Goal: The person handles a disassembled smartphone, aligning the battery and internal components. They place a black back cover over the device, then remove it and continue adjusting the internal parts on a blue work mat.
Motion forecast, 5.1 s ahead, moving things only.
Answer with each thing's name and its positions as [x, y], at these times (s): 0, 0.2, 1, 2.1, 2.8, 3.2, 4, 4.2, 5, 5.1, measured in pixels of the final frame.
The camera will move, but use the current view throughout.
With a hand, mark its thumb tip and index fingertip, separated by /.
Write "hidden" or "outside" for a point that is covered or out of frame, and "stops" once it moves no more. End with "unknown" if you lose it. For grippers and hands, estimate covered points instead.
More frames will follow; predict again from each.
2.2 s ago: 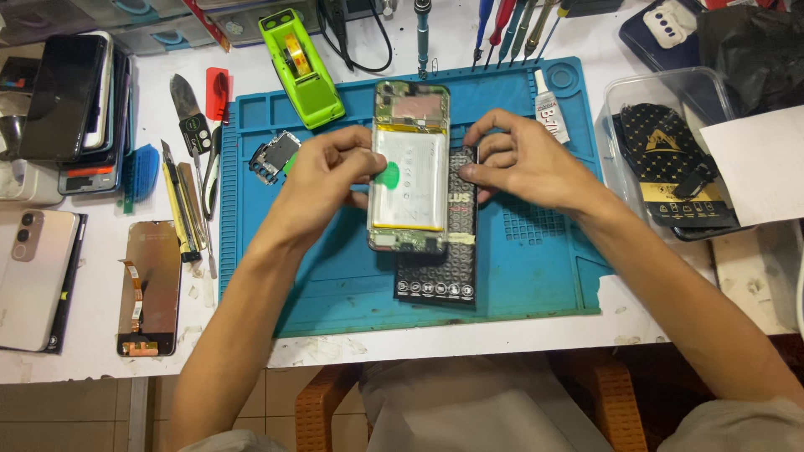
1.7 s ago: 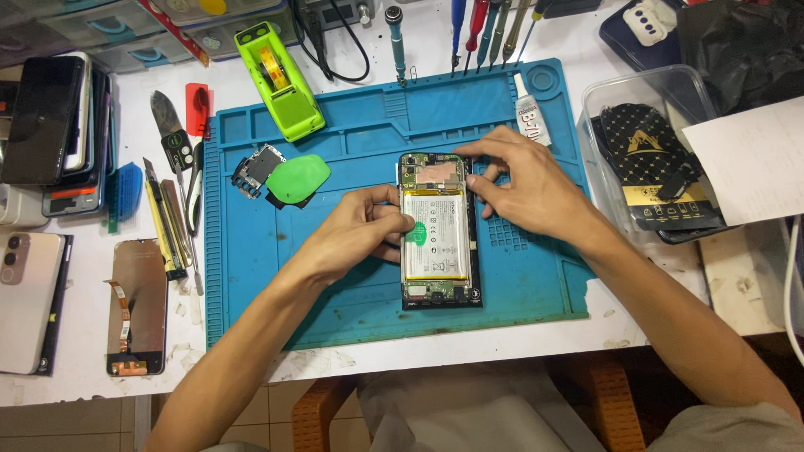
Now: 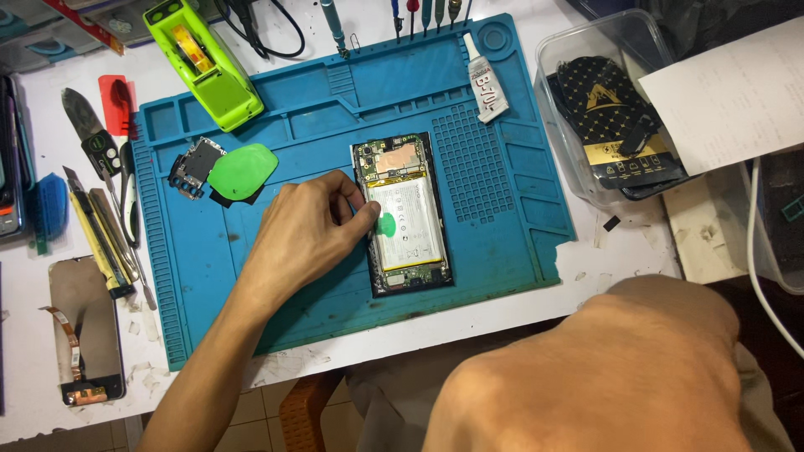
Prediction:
left hand: [373, 216]/[360, 224] [373, 216]/[360, 222] [370, 216]/[360, 223] [409, 269]/[353, 216] [234, 90]/[180, 91] [240, 119]/[215, 106] [208, 99]/[211, 105] [221, 120]/[231, 125] [236, 125]/[246, 135] [261, 138]/[260, 139]

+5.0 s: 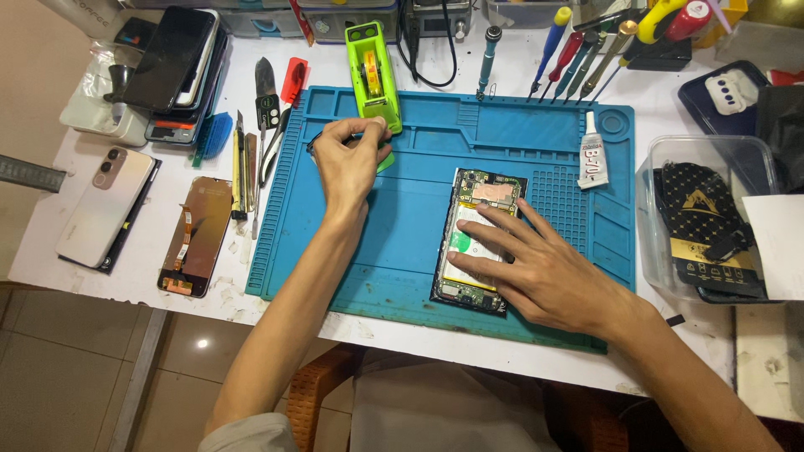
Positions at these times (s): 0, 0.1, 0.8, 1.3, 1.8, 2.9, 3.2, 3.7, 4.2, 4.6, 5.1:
left hand: [382, 124]/[385, 134] [394, 140]/[393, 140] [460, 234]/[464, 253] [459, 237]/[465, 255] [465, 232]/[463, 256] [458, 221]/[462, 253] [466, 211]/[475, 234] [439, 237]/[441, 242] [447, 247]/[450, 246] [452, 241]/[433, 196] [462, 235]/[453, 211]
right hand: [493, 287]/[448, 265] [491, 287]/[449, 264] [498, 288]/[462, 261] [502, 284]/[469, 265] [503, 285]/[470, 265] [502, 283]/[472, 262] [501, 284]/[472, 264] [496, 280]/[453, 238] [498, 282]/[450, 256] [501, 282]/[457, 258] [510, 279]/[469, 259]

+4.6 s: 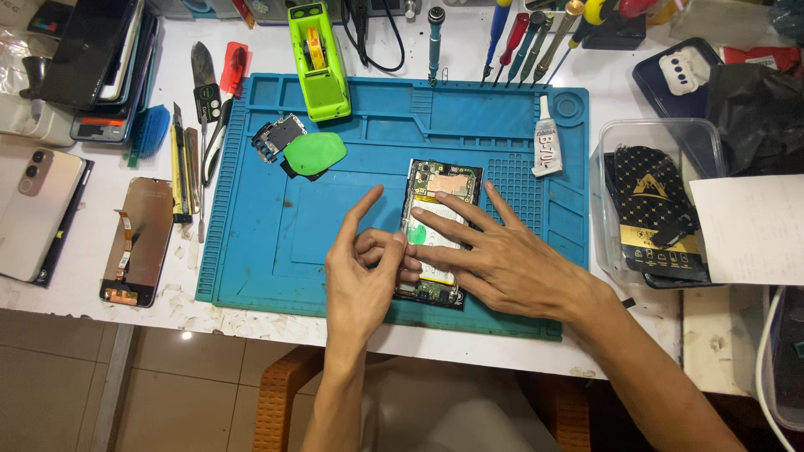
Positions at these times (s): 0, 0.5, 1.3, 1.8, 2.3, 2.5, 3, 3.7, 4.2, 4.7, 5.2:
left hand: [401, 239]/[382, 192] [413, 231]/[405, 206] [419, 222]/[412, 215] [415, 262]/[394, 221] [420, 288]/[410, 242] [417, 285]/[408, 266] [424, 296]/[425, 268] [311, 112]/[319, 78] [332, 119]/[307, 79] [330, 116]/[307, 76] [322, 107]/[292, 65]
right hand: [454, 277]/[409, 255] [463, 274]/[421, 256] [465, 277]/[436, 268] [462, 279]/[432, 264] [460, 279]/[430, 263] [461, 278]/[430, 264] [465, 259]/[457, 223] [459, 251]/[468, 222] [454, 258]/[466, 225] [445, 285]/[461, 265] [468, 227]/[475, 215]

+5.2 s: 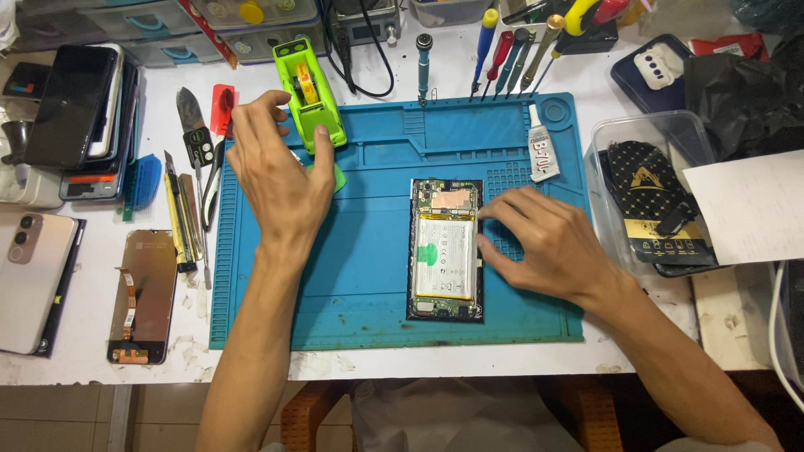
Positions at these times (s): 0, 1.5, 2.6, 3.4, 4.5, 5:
small black speaker cover module: [676, 217] [676, 217] hidden hidden [523, 242] [451, 270]
left hand: [321, 140]/[289, 105] [430, 233]/[425, 189] [432, 225]/[429, 188] [431, 219]/[429, 186] [446, 216]/[452, 215] [447, 281]/[464, 270]
right hand: [477, 241]/[482, 227] [466, 287]/[470, 225] [614, 236]/[627, 211] [682, 241]/[664, 217] [520, 232]/[529, 226] [480, 285]/[475, 274]

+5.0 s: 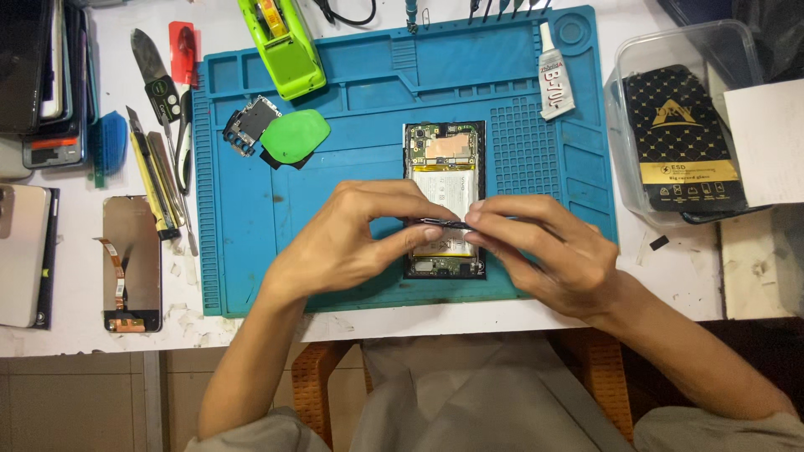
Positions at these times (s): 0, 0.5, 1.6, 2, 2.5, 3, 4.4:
small black speaker cover module: [445, 225] [443, 267] [441, 266] [441, 266] [442, 266] [442, 269] [449, 264]
left hand: [441, 238]/[460, 225] [429, 287]/[442, 251] [416, 272]/[425, 264] [418, 279]/[420, 276] [410, 280]/[422, 274] [418, 282]/[418, 281] [425, 280]/[419, 280]
right hand: [479, 240]/[472, 229] [471, 264]/[459, 263] [471, 272]/[464, 268] [472, 278]/[468, 279] [475, 280]/[467, 273] [471, 282]/[465, 275] [476, 279]/[474, 234]

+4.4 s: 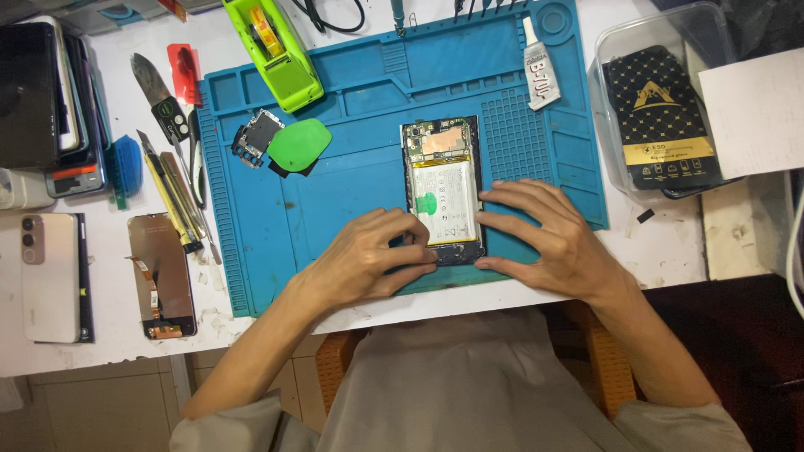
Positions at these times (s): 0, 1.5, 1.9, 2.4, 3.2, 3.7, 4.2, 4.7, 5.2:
left hand: [433, 271]/[428, 271] [433, 266]/[443, 261] [433, 268]/[435, 262] [443, 266]/[441, 259] [443, 267]/[444, 257] [445, 259]/[441, 253] [439, 273]/[426, 278] [432, 266]/[431, 261] [435, 263]/[435, 256]
right hand: [479, 265]/[474, 225] [476, 250]/[468, 213] [470, 244]/[470, 208] [468, 254]/[470, 209] [470, 268]/[470, 257] [469, 259]/[480, 258] [471, 268]/[470, 268] [475, 263]/[469, 256] [477, 259]/[472, 252]

